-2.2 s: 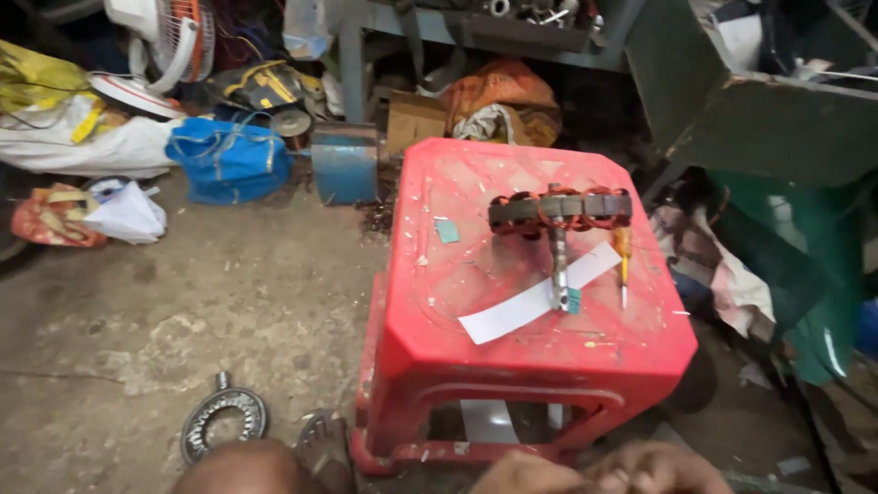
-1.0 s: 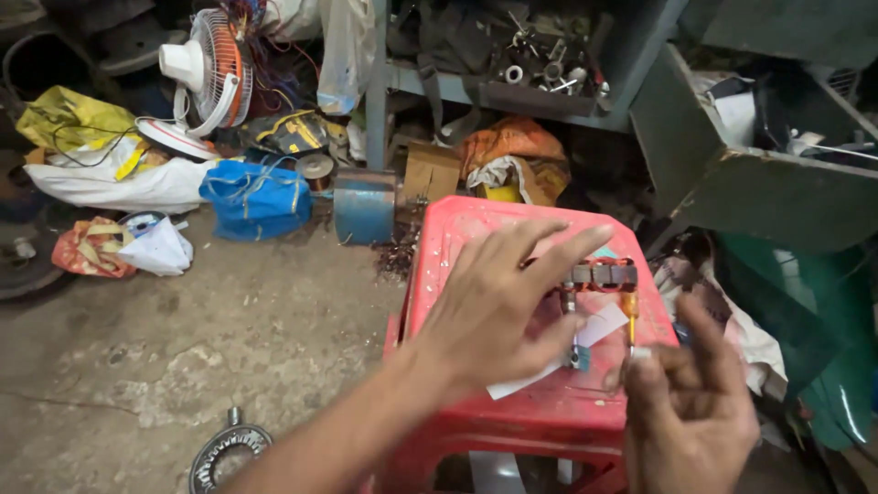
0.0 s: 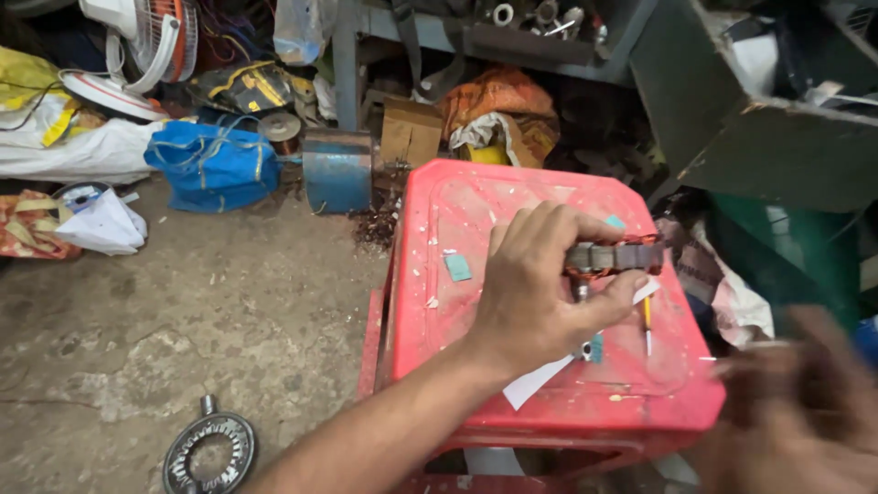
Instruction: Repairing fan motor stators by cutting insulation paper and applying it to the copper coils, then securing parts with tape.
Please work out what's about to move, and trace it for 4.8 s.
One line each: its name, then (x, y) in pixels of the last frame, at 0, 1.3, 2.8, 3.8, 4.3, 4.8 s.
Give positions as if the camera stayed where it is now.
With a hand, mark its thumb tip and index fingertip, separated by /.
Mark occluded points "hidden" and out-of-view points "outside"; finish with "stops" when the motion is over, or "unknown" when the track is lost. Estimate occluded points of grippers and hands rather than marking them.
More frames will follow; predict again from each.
fan motor stator with copper coils and shaft: (598, 258) (595, 266) (601, 261) (617, 258) stops
small folded white insulation paper piece: (761, 346) (622, 281) (623, 276) (633, 272) stops
left hand: (634, 283)/(605, 241) (608, 300)/(610, 238) (593, 291)/(608, 253) (629, 291)/(610, 243) (628, 287)/(607, 240) (622, 288)/(609, 243)
right hand: (732, 337)/(740, 325) (636, 319)/(637, 285) (647, 320)/(635, 289) (645, 295)/(668, 242) (639, 284)/(668, 238) (636, 289)/(670, 232)

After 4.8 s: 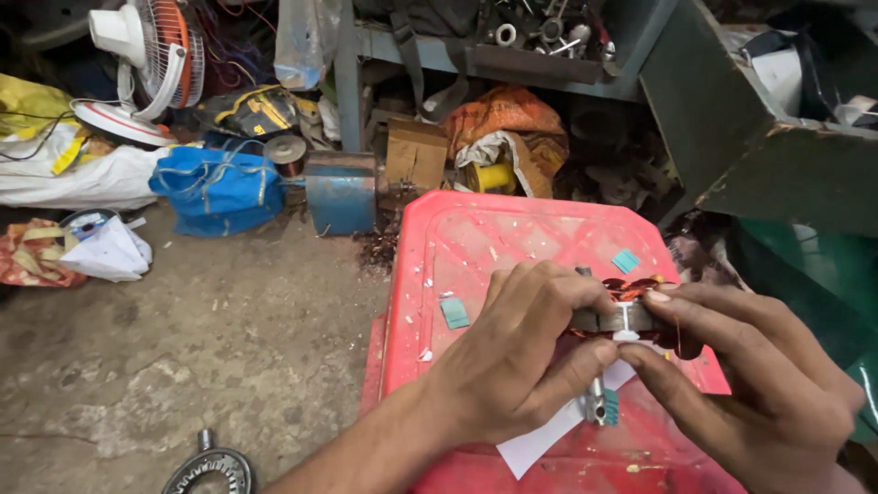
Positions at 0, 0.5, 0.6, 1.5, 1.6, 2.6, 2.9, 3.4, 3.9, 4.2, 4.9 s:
fan motor stator with copper coils and shaft: (608, 320) (606, 315) (606, 297) (554, 370) (582, 379) (548, 340) (546, 339) (535, 365) (545, 354) (534, 350) (552, 370)
small folded white insulation paper piece: (626, 325) (627, 321) (627, 302) (590, 341) (633, 361) (594, 338) (583, 338) (578, 351) (583, 331) (581, 324) (610, 335)
left hand: (608, 356)/(592, 304) (607, 349)/(602, 284) (608, 338)/(605, 270) (598, 412)/(572, 301) (611, 441)/(598, 326) (573, 400)/(572, 361) (568, 374)/(569, 355) (566, 393)/(535, 331) (552, 401)/(539, 323) (546, 396)/(522, 288) (535, 407)/(529, 287)
right hand: (628, 351)/(667, 290) (632, 332)/(670, 296) (636, 322)/(671, 284) (738, 336)/(748, 284) (677, 399)/(683, 333) (601, 374)/(624, 335) (592, 377)/(615, 342) (595, 384)/(609, 348) (574, 396)/(596, 355) (581, 386)/(593, 372) (586, 383)/(619, 375)

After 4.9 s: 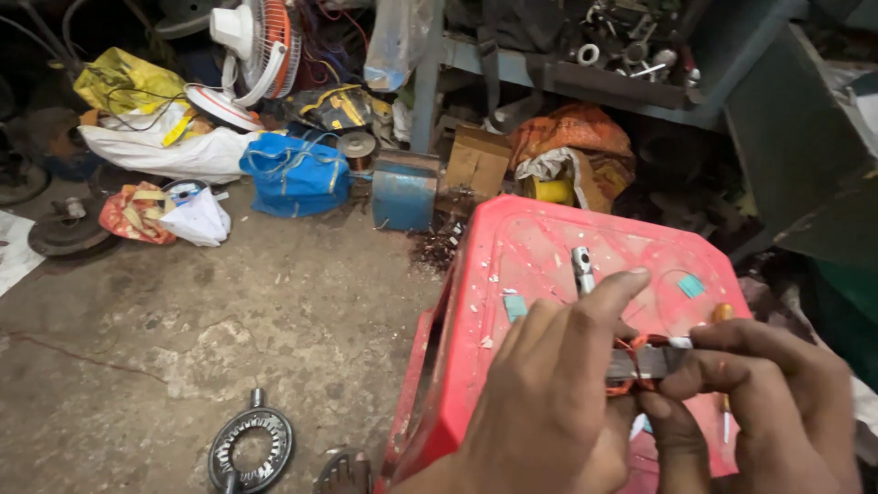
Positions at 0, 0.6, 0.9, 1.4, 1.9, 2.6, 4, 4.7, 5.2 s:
fan motor stator with copper coils and shaft: (626, 364) (639, 389) (628, 385) (631, 412) (649, 398) (618, 320) (683, 306) stops
small folded white insulation paper piece: (679, 343) (681, 379) (668, 370) (683, 413) (672, 407) (795, 313) (796, 329) (695, 406) (672, 419)
left hand: (609, 393)/(623, 283) (641, 409)/(659, 350) (645, 401)/(652, 349) (599, 405)/(628, 341) (621, 417)/(646, 351) (629, 360)/(651, 265) (680, 335)/(689, 283) (666, 336)/(704, 285) (705, 338)/(681, 286)
right hand: (651, 384)/(686, 379) (693, 414)/(717, 370) (665, 410)/(702, 367) (701, 423)/(711, 388) (678, 383)/(677, 393) (822, 321)/(817, 294) (823, 335)/(810, 327) (689, 413)/(689, 397) (671, 426)/(666, 414)

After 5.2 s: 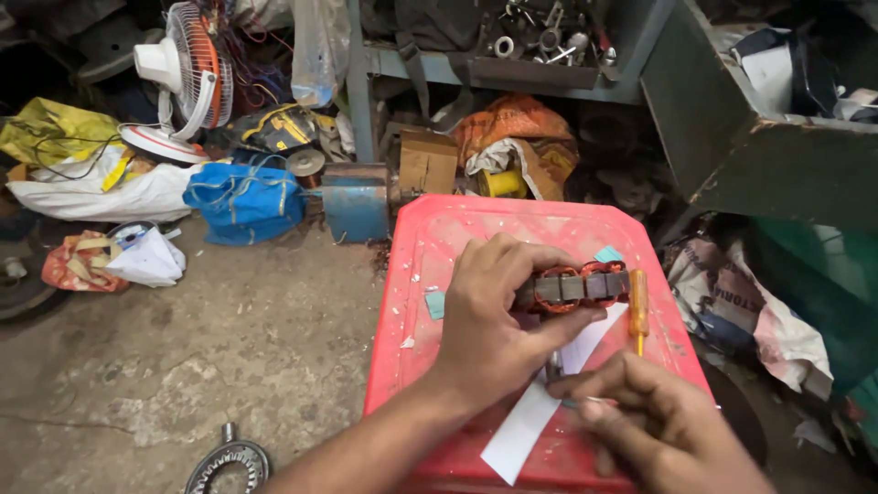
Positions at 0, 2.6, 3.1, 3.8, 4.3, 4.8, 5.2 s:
fan motor stator with copper coils and shaft: (562, 288) (559, 333) (559, 333) (559, 333) (568, 316) (561, 304) (568, 304)
small folded white insulation paper piece: (598, 401) outside outside (744, 381) (715, 346) (688, 312) (622, 327)
left hand: (591, 319)/(562, 271) outside outside/(597, 492) (615, 418)/(609, 326) (615, 362)/(593, 304) (604, 336)/(564, 281) (601, 334)/(566, 280)

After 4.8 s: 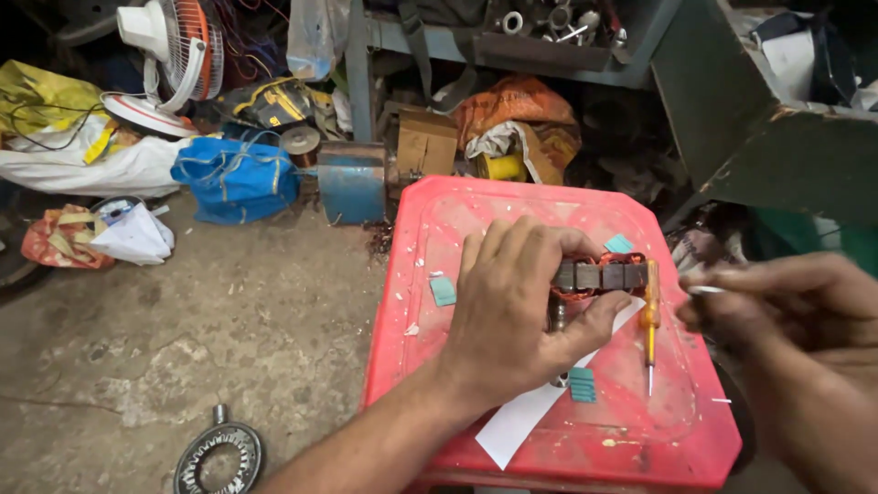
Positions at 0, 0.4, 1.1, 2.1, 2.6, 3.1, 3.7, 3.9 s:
small folded white insulation paper piece: (705, 290) (638, 302) (624, 304) (611, 288) (608, 292) (604, 289) stops
left hand: (621, 309)/(582, 252) (617, 308)/(583, 251) (611, 305)/(584, 253) (585, 306)/(587, 254) (579, 308)/(589, 260) (601, 313)/(583, 255) (598, 307)/(588, 248) (596, 304)/(588, 246)
right hand: (742, 298)/(753, 286) (661, 314)/(669, 294) (648, 320)/(649, 302) (617, 338)/(614, 301) (632, 325)/(630, 287) (621, 300)/(651, 244) (615, 307)/(649, 257) (612, 308)/(645, 258)

